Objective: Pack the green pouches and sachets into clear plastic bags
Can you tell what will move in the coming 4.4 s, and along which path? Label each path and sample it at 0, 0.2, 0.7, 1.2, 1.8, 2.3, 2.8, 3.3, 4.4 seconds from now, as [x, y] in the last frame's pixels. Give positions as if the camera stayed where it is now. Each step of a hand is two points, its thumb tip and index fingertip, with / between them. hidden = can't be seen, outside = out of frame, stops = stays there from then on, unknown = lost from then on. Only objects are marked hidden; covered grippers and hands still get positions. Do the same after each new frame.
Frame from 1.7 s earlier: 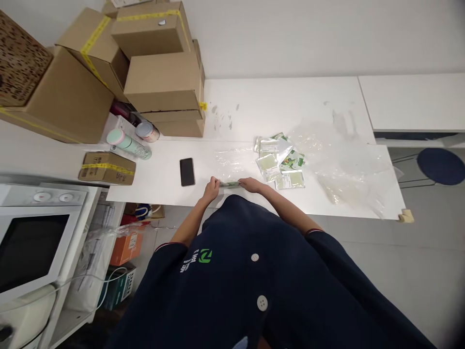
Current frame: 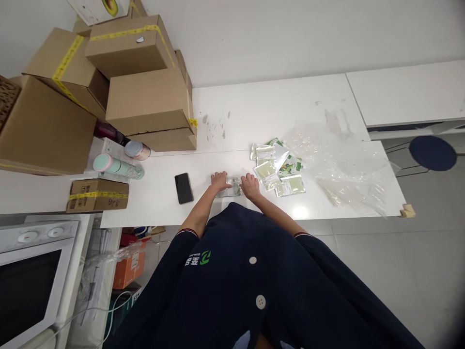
green and silver foil pouch: [232, 188] [232, 191] [231, 188] [216, 174] [211, 167] [207, 168] stops
clear plastic bag: [232, 184] [232, 189] [231, 188] [214, 172] [210, 166] [207, 167] stops
green and silver foil pouch: [283, 188] [283, 188] [283, 188] [283, 188] [283, 188] [283, 188] [277, 186] [270, 185] [232, 185]
clear plastic bag: hidden hidden hidden hidden hidden [343, 162] [277, 176] [234, 174] [230, 175]
left hand: [232, 187]/[227, 176] [233, 190]/[231, 186] [233, 188]/[232, 188] [213, 172]/[214, 174] [206, 165]/[204, 162] [201, 163]/[197, 159] [254, 175]/[256, 178] [215, 181]/[214, 177] [223, 196]/[216, 186]
right hand: [241, 184]/[242, 180] [243, 187]/[243, 181] [232, 187]/[233, 185] [222, 177]/[225, 174] [309, 179]/[310, 177] [344, 163]/[340, 160] [255, 192]/[251, 188] [264, 186]/[271, 176] [238, 179]/[235, 175]

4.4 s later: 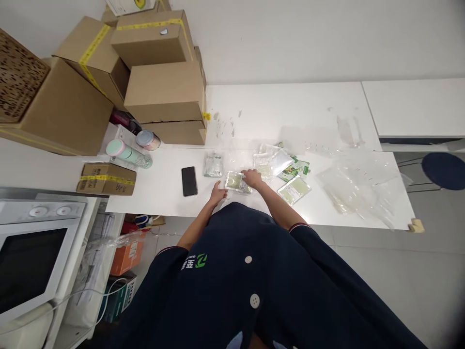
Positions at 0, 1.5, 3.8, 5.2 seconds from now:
green and silver foil pouch: [237, 182] [237, 177] [247, 178] hidden
clear plastic bag: [236, 173] [238, 168] [247, 178] hidden
left hand: [227, 192]/[220, 182] [229, 191]/[234, 182] [249, 182]/[250, 180] unknown
right hand: [244, 177]/[241, 173] [244, 175]/[244, 170] [248, 187]/[250, 173] [304, 195]/[302, 198]

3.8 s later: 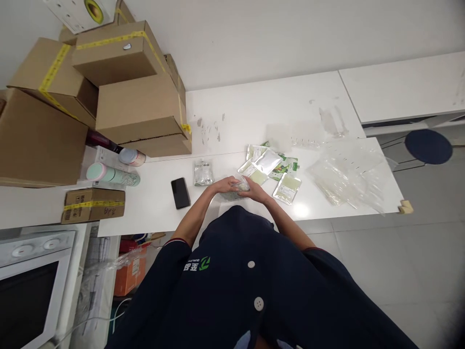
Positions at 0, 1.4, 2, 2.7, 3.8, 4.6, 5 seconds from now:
green and silver foil pouch: [238, 184] hidden [205, 144] stops
clear plastic bag: [238, 184] hidden [205, 141] stops
green and silver foil pouch: [254, 174] [254, 174] [254, 174] [254, 174] hidden [234, 192] [233, 192]
clear plastic bag: hidden hidden [328, 158] [239, 182] [242, 170] [236, 175] [237, 174]
right hand: [239, 194]/[240, 179] [296, 194]/[294, 196] [333, 163]/[328, 164] [255, 175]/[253, 177] unknown

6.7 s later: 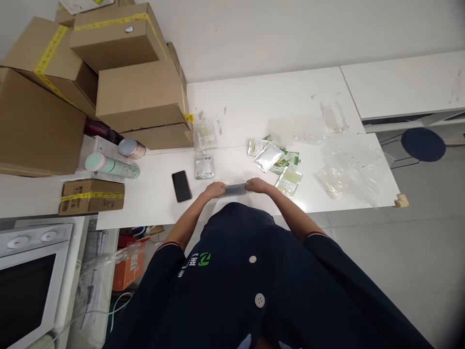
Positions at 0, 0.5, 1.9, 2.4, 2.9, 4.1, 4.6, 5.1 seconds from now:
green and silver foil pouch: [235, 189] [237, 190] [230, 162] [225, 147] stops
clear plastic bag: [235, 188] [237, 190] [229, 160] [225, 146] stops
clear plastic bag: hidden hidden hidden [313, 130] [288, 127] [237, 184] [248, 169] [247, 173]
left hand: [222, 192]/[224, 192] [232, 193]/[231, 184] [231, 165]/[230, 164] [223, 147]/[220, 137] [219, 183]/[220, 177] [232, 169]/[231, 176] [236, 170]/[228, 163] [237, 179]/[234, 173]
right hand: [246, 189]/[246, 190] [244, 185]/[246, 181] [240, 175]/[240, 177] [287, 163]/[286, 165] [284, 139]/[280, 137] [243, 180]/[244, 168] [262, 168]/[261, 169] [249, 188]/[249, 188]

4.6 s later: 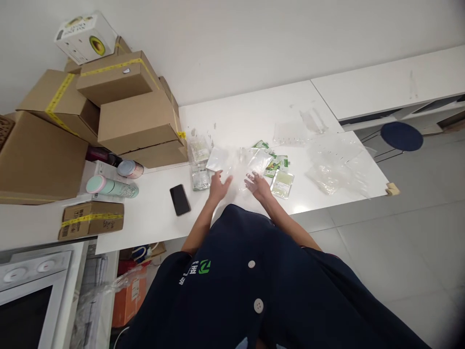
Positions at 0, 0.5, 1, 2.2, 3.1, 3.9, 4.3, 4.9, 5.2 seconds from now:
green and silver foil pouch: [282, 184] [282, 184] [285, 185] [232, 198] [225, 190] [229, 200] [232, 190] [232, 193] [232, 197]
clear plastic bag: [240, 174] [240, 179] [236, 182] [230, 179] [225, 180] [228, 189] [232, 187] stops
left hand: [230, 178]/[222, 172] [232, 187]/[229, 181] [230, 201]/[224, 199] [223, 202]/[220, 198] [218, 190]/[218, 195] [224, 200]/[224, 199] [221, 189]/[219, 187] [236, 193]/[232, 191] [234, 187]/[235, 187]
right hand: [253, 173]/[253, 174] [244, 193]/[245, 194] [281, 185]/[284, 184] [243, 212]/[233, 200] [235, 184]/[230, 179] [238, 198]/[235, 200] [241, 189]/[242, 187] [246, 182]/[248, 182] [243, 174]/[242, 180]

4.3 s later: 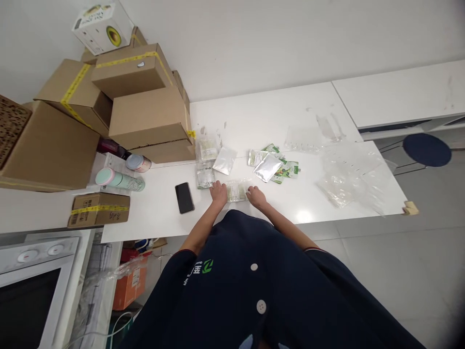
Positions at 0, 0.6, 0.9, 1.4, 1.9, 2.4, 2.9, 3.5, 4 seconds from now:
green and silver foil pouch: [238, 192] [237, 196] [238, 200] [239, 204] [231, 184] [223, 187] stops
clear plastic bag: [238, 189] [239, 192] [239, 193] [239, 202] [231, 183] [223, 186] stops
clear plastic bag: hidden hidden hidden hidden hidden hidden [354, 175] [345, 174] [273, 181]
left hand: [226, 190]/[225, 187] [241, 195]/[238, 193] [241, 190]/[241, 190] [242, 195]/[237, 194] [235, 189]/[238, 192] [219, 192]/[211, 188] [219, 191]/[213, 186] [219, 196]/[215, 192] [253, 175]/[256, 174]
right hand: [247, 192]/[248, 190] [253, 186]/[255, 185] [251, 177]/[249, 183] [242, 202]/[239, 197] [240, 192]/[243, 188] [272, 181]/[272, 178] [326, 190]/[327, 187] [320, 184]/[315, 187] [294, 172]/[290, 177]

